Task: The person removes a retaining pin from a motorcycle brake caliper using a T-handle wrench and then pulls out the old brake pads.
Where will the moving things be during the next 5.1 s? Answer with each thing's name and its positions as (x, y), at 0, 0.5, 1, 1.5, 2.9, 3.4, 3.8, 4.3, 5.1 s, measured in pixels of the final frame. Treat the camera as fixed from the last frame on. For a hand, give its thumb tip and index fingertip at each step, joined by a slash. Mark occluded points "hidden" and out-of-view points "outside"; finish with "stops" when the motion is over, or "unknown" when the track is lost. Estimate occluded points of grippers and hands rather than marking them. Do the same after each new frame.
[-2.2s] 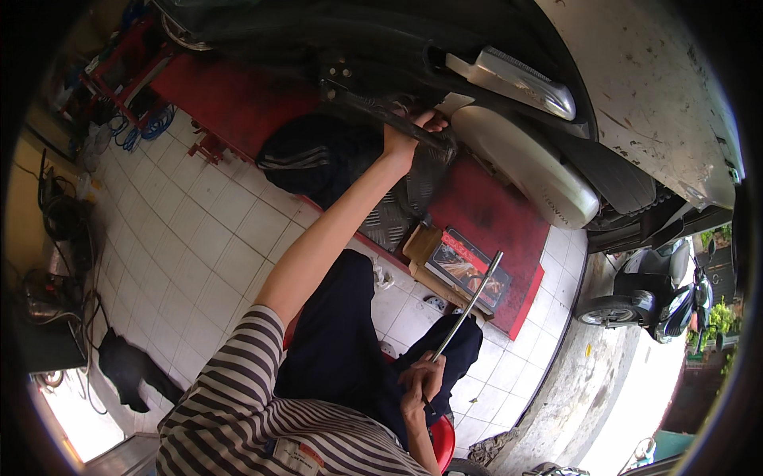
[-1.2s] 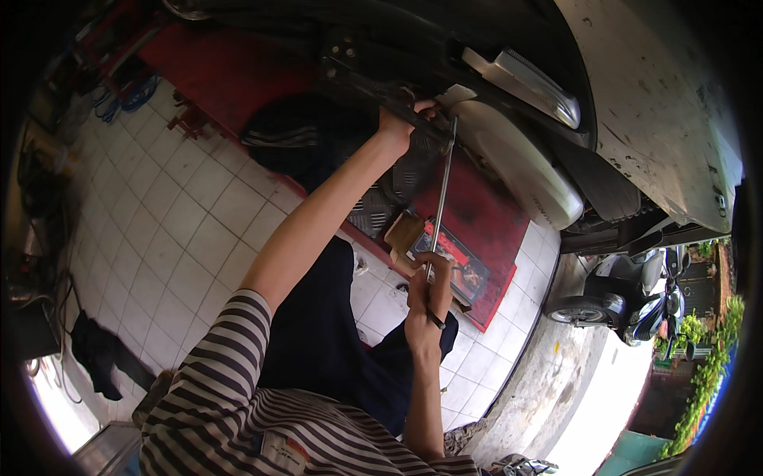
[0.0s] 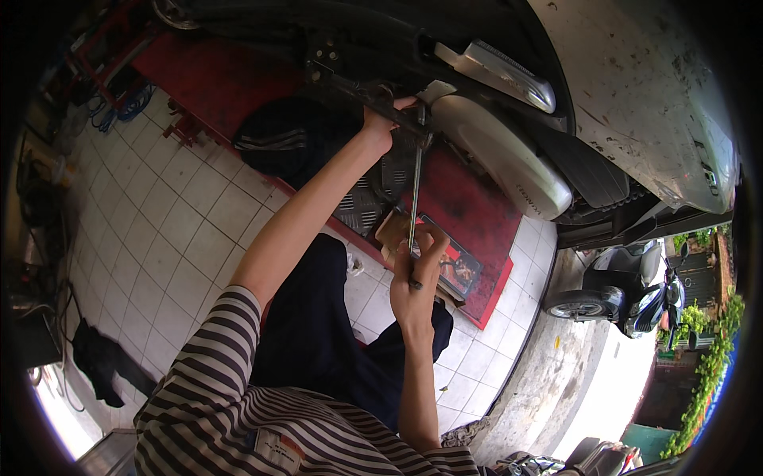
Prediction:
metal T-handle wrench: (416, 188) (405, 183) (392, 178) (391, 195) (380, 181) (400, 200) (396, 197) (376, 185) (377, 174)
left hand: (411, 96)/(411, 94) (409, 96)/(414, 97) (360, 204)/(371, 207) (341, 236)/(336, 228) (356, 230)/(311, 193) (380, 255)/(381, 244) (370, 248)/(352, 223) (346, 234)/(322, 213) (346, 241)/(338, 224)
right hand: (406, 244)/(421, 229) (394, 239)/(407, 221) (366, 212)/(383, 228) (398, 259)/(404, 253) (399, 251)/(399, 250) (397, 274)/(412, 262) (424, 261)/(421, 255) (362, 261)/(374, 239) (329, 220)/(337, 214)

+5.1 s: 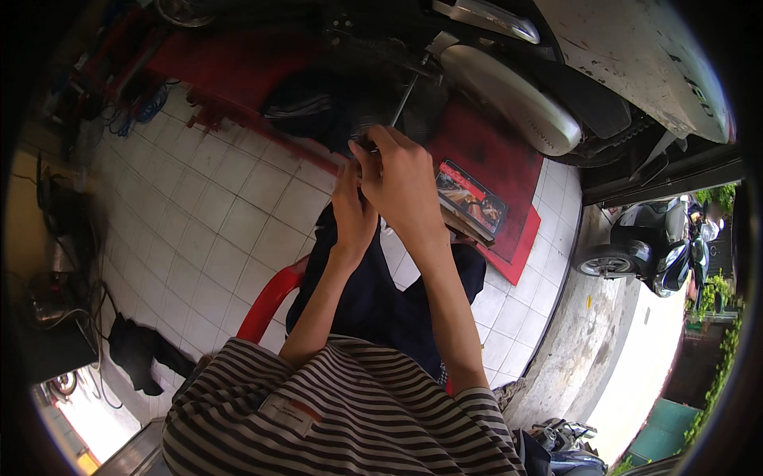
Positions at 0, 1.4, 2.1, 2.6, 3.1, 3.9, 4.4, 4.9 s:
metal T-handle wrench: (398, 112) (407, 132) (399, 125) (397, 105) (394, 113) stops
left hand: (377, 177)/(369, 163) (334, 161)/(344, 168) (365, 159)/(375, 158) (370, 155)/(368, 145) (348, 162)/(340, 163) (350, 172)/(334, 161) (366, 166)/(370, 148) (380, 162)/(372, 147)
right hand: (361, 149)/(367, 145) (397, 168)/(390, 164) (403, 184)/(404, 148) (392, 119)/(376, 127) (390, 122)/(378, 123) (378, 121)/(369, 120) (380, 124)/(373, 120) (385, 116)/(373, 114)

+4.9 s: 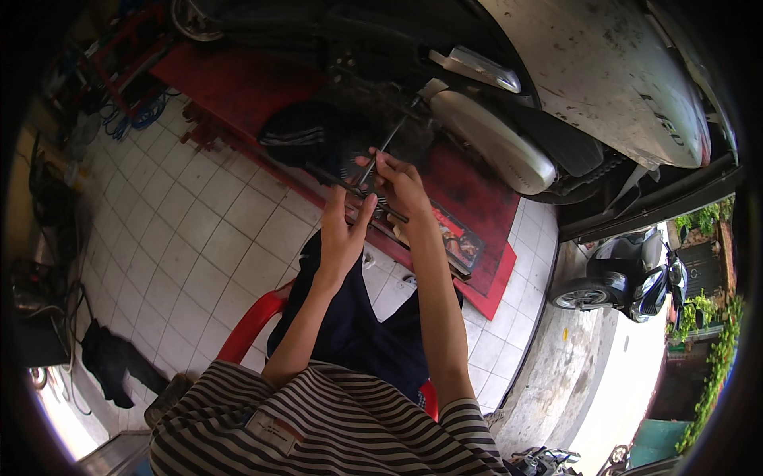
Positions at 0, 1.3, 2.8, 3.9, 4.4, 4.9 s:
metal T-handle wrench: (384, 148) (390, 151) (401, 181) (433, 324) (439, 326) (427, 318)
left hand: (372, 197)/(365, 182) (384, 200)/(368, 182) (328, 193)/(325, 189) (388, 350)/(395, 337) (370, 280)/(371, 279) (376, 305)/(374, 303)
right hand: (379, 153)/(367, 151) (388, 154)/(376, 153) (399, 192)/(387, 195) (422, 318)/(411, 308) (428, 320)/(416, 320) (404, 323)/(400, 324)

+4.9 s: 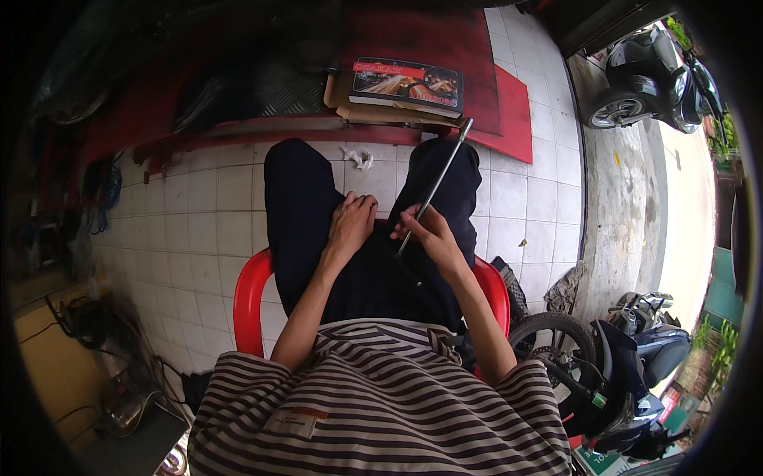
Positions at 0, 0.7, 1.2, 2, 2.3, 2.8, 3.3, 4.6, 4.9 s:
metal T-handle wrench: (432, 193) (423, 190) (426, 192) (427, 187) (428, 183) (433, 181) (443, 181) (401, 75) (407, 60)
left hand: (375, 206)/(371, 205) (375, 207)/(372, 206) (376, 206)/(374, 204) (377, 206)/(375, 204) (377, 207)/(374, 205) (376, 207)/(375, 205) (400, 235)/(383, 186) (362, 56)/(358, 46) (388, 46)/(373, 10)
right hand: (405, 213)/(403, 215) (402, 220)/(403, 205) (411, 213)/(409, 199) (403, 218)/(411, 193) (410, 213)/(412, 192) (434, 199)/(422, 185) (454, 190)/(439, 171) (422, 35)/(429, 29) (440, 4)/(441, 2)

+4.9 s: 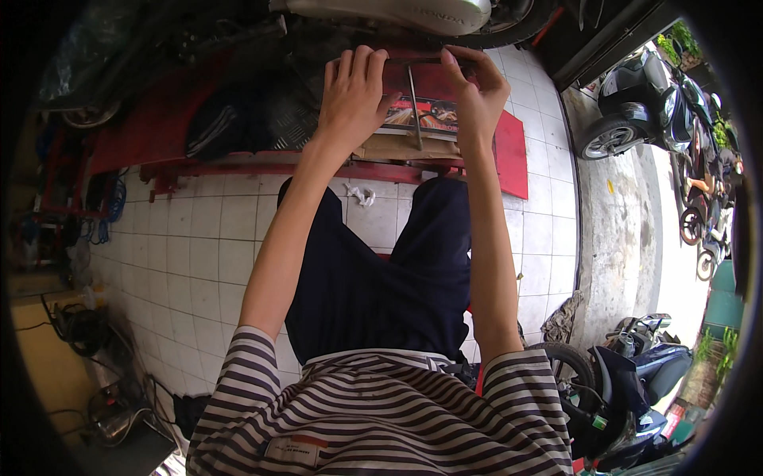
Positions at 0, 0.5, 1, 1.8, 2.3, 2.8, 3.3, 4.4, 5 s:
metal T-handle wrench: (414, 105) (433, 112) (436, 210) (416, 200) (427, 192) (445, 181) (438, 177) (435, 169) (421, 194)
left hand: (397, 91)/(384, 56) (435, 117)/(436, 67) (390, 257)/(385, 252) (385, 251)/(384, 250) stops
right hand: (444, 53)/(445, 51) (483, 71)/(479, 66) (487, 243)/(460, 246) (413, 254)/(406, 236) (425, 246)/(416, 231) (442, 237)/(428, 224) (434, 242)/(424, 223) (432, 242)/(425, 221) (421, 250)/(410, 233)

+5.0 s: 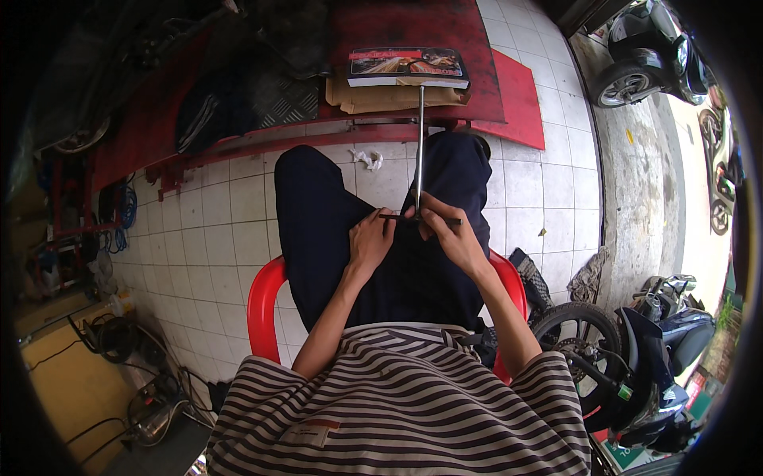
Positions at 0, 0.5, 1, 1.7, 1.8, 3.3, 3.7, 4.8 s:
metal T-handle wrench: (421, 152) (425, 157) (419, 159) (423, 152) (426, 150) (424, 152) (435, 143) (426, 140)
left hand: (392, 217)/(390, 216) (392, 216)/(390, 218) (393, 215)/(390, 218) (393, 216)/(390, 217) (393, 216)/(390, 217) (393, 216)/(389, 217) (289, 218)/(279, 217) (288, 281)/(282, 262)
right hand: (427, 214)/(414, 195) (428, 210)/(415, 195) (431, 209)/(417, 196) (445, 194)/(425, 185) (448, 192)/(429, 182) (444, 190)/(430, 180) (467, 173)/(450, 166) (455, 164)/(445, 165)

